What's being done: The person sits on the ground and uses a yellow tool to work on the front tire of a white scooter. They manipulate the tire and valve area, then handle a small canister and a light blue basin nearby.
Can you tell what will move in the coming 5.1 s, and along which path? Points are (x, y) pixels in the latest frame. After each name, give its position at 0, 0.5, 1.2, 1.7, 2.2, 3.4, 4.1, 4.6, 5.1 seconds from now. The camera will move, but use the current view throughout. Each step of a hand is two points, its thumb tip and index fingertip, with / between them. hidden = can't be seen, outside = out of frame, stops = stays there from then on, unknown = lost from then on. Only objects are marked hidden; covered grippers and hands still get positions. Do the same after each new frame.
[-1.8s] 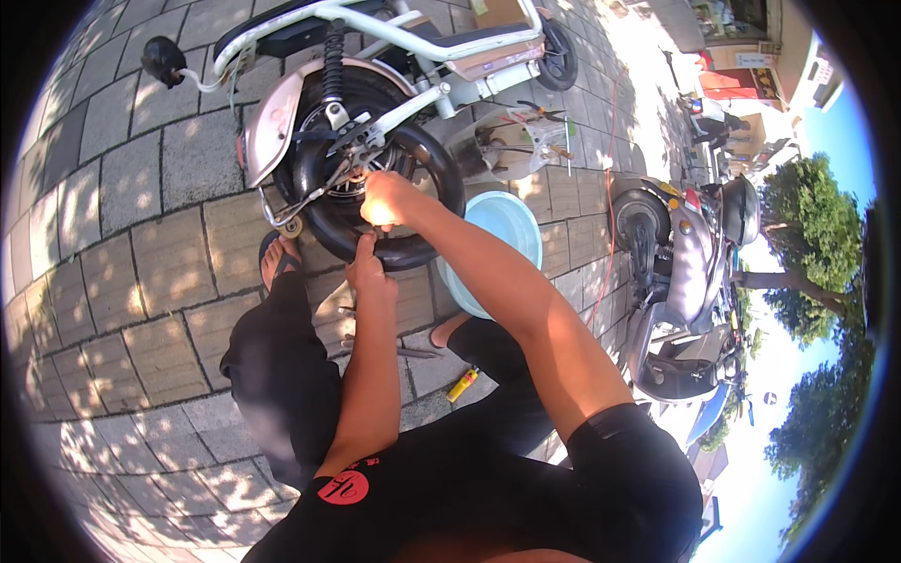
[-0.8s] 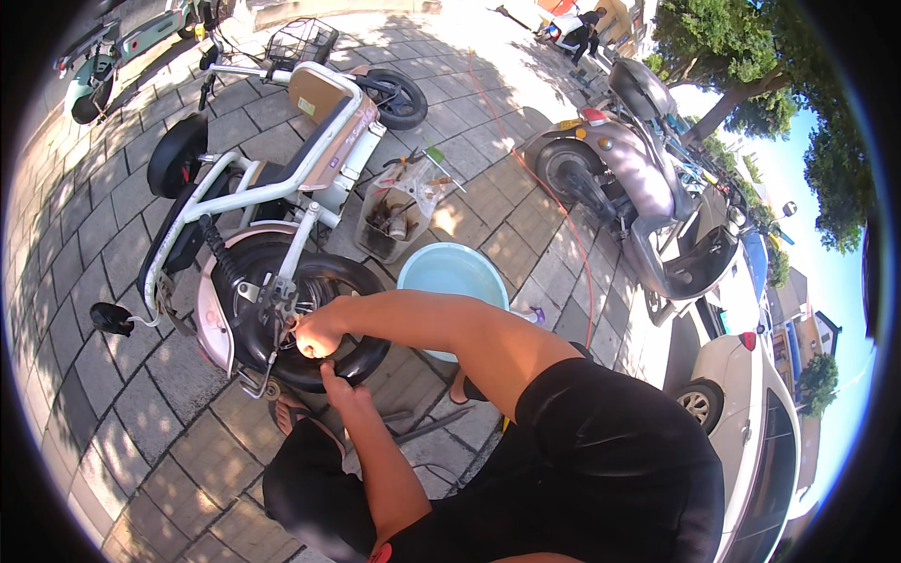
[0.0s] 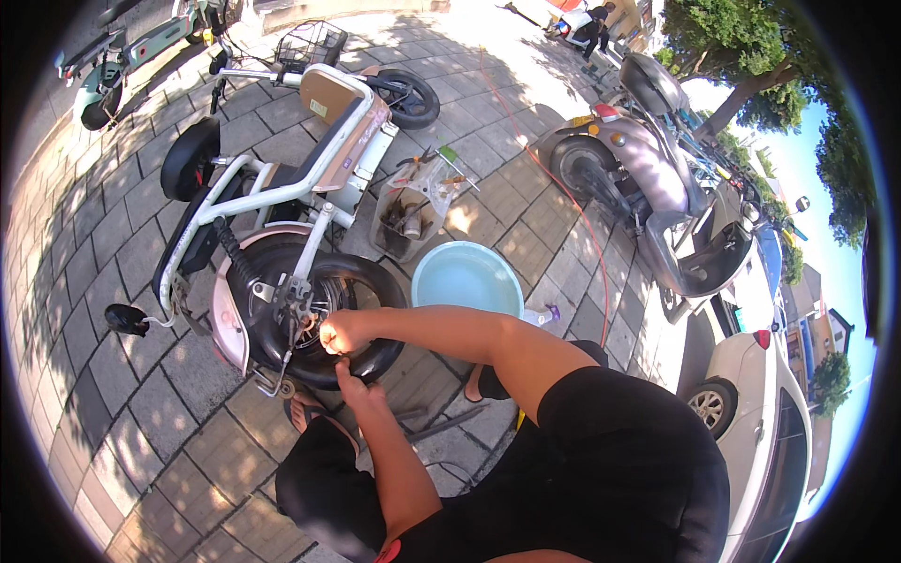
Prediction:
black rubber inner tube: (377, 358) (393, 318) (394, 320) (393, 319) (397, 318) (394, 344) stops
left hand: (342, 358)/(345, 353) (337, 357)/(344, 349) (337, 354)/(345, 342) (336, 351)/(344, 344) (342, 353)/(348, 341) (357, 347)/(355, 347) stops
right hand: (334, 350)/(332, 348) (321, 345)/(331, 342) (321, 342)/(326, 340) (323, 340)/(326, 341) (323, 341)/(329, 340) (334, 332)/(333, 328) (334, 335)/(331, 335) (333, 329)/(331, 333) (380, 301)/(375, 305)

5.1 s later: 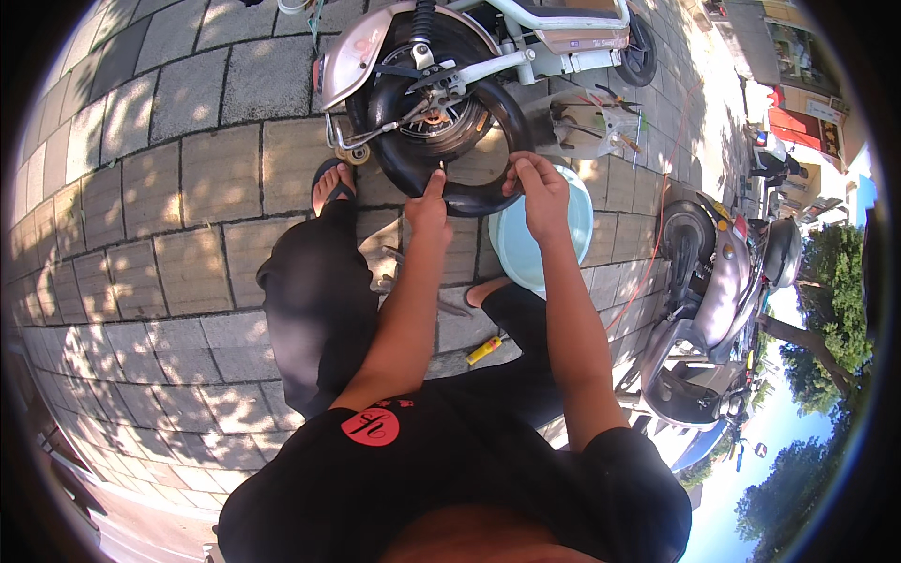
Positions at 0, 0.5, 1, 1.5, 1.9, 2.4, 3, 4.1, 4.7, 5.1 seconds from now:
black rubber inner tube: (476, 200) (458, 194) (448, 183) (452, 186) (453, 193) (446, 200) (452, 201) stops
small metal valve tool: hidden hidden hidden hidden (465, 233) (445, 157) (431, 159) (432, 159) (432, 157) (435, 152)
left hand: (439, 171)/(435, 172) (427, 164)/(421, 172) (412, 171)/(403, 179) (420, 171)/(415, 173) (421, 172)/(420, 173) (423, 177)/(418, 178) (434, 181)/(425, 180) stops
right hand: (517, 163)/(506, 161) (452, 267)/(447, 269) (433, 269)/(426, 275) (433, 256)/(427, 255) (473, 221)/(466, 219) (445, 148)/(446, 153) (428, 145)/(434, 149) (432, 150)/(426, 150) (431, 147)/(422, 137) (441, 140)/(436, 129)

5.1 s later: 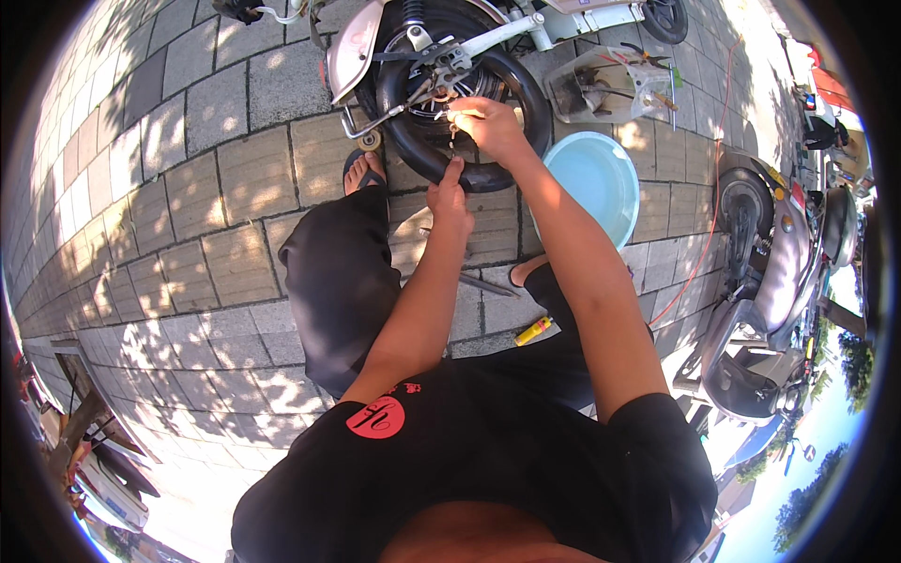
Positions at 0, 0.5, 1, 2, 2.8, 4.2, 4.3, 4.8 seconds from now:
black rubber inner tube: (486, 177) (481, 177) (467, 183) (462, 182) (462, 180) (460, 157) (463, 149) (470, 70)
small metal valve tool: (452, 129) (475, 121) hidden hidden hidden hidden hidden hidden
left hand: (458, 157)/(450, 162) (452, 163)/(446, 162) (447, 169)/(441, 169) (444, 170)/(441, 173) (446, 170)/(441, 176) (419, 151)/(416, 152) (412, 143)/(412, 148) (447, 128)/(432, 53)
right hand: (456, 117)/(450, 107) (476, 119)/(469, 115) (445, 140)/(433, 125) (432, 141)/(428, 123) (431, 141)/(429, 125) (492, 161)/(483, 160) (496, 147)/(485, 146) (483, 95)/(473, 71)

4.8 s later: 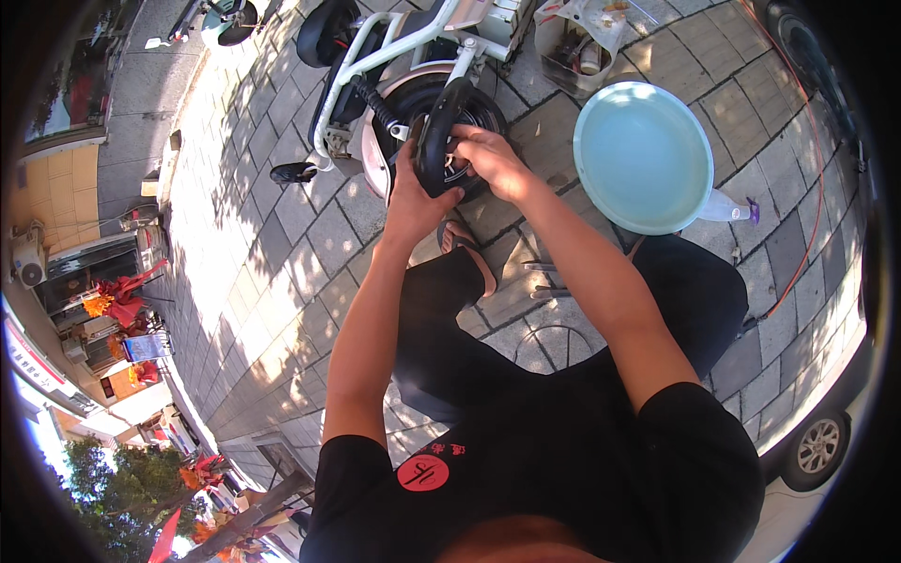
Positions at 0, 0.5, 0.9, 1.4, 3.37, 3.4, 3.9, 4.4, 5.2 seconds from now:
black rubber inner tube: (435, 138) (386, 146) (381, 153) (396, 153) (408, 162) (412, 156) (380, 169) (398, 171) (426, 142)
yellow rotary grinder: (671, 320) (671, 320) (671, 320) (671, 320) (671, 320) (671, 320) (671, 320) (670, 299) (643, 154)
left hand: (449, 190)/(402, 148) (393, 189)/(390, 167) (387, 197)/(391, 176) (407, 196)/(381, 143) (411, 179)/(400, 132) (409, 178)/(398, 132) (366, 177)/(356, 140) (390, 182)/(376, 141) (426, 176)/(409, 135)
right hand: (455, 149)/(444, 133) (420, 104)/(423, 119) (409, 109)/(417, 121) (423, 106)/(432, 116) (649, 145)/(663, 152) (664, 147)/(675, 153) (699, 294)/(706, 302) (662, 303)/(668, 310) (702, 105)/(663, 101)

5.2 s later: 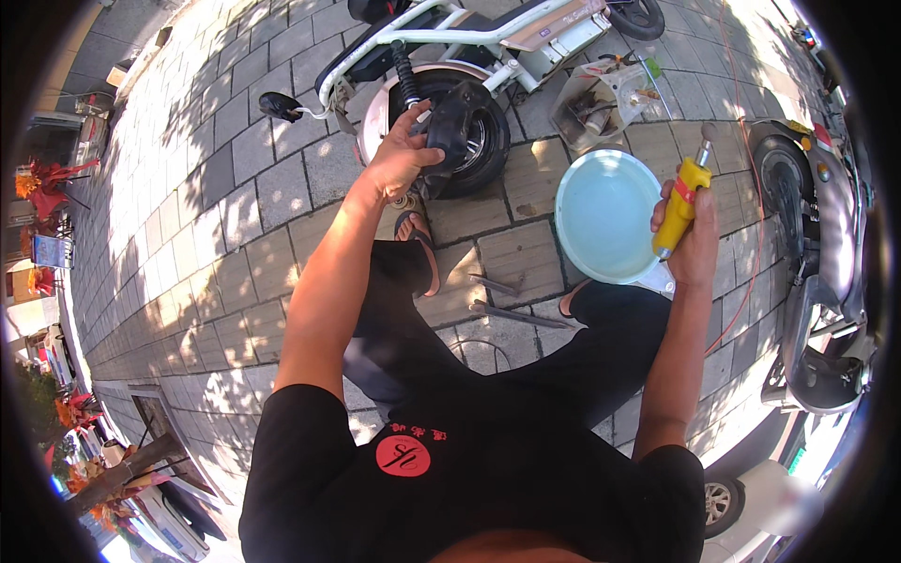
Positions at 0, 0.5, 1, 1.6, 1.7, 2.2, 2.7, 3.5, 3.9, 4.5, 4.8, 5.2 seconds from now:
black rubber inner tube: (450, 127) (455, 134) (461, 135) (466, 132) (466, 132) (463, 143) stops
yellow rotary grinder: (681, 204) (516, 169) (506, 165) (500, 169) (500, 170) (509, 163) (506, 182) stops
left hand: (439, 156)/(434, 114) (437, 172)/(450, 133) (443, 177)/(458, 129) (437, 177)/(456, 129) (438, 176)/(457, 128) (447, 130)/(452, 128) (445, 134)/(460, 146) (452, 129)/(465, 142) stops
right hand: (706, 191)/(674, 177) (505, 170)/(508, 181) (493, 184)/(508, 165) (488, 190)/(503, 167) (487, 190)/(505, 163) (492, 182)/(512, 161) (491, 201)/(509, 191) (493, 202)/(510, 181) (495, 199)/(511, 184) (494, 201)/(511, 184) (498, 206)/(514, 193) (492, 205)/(508, 183)

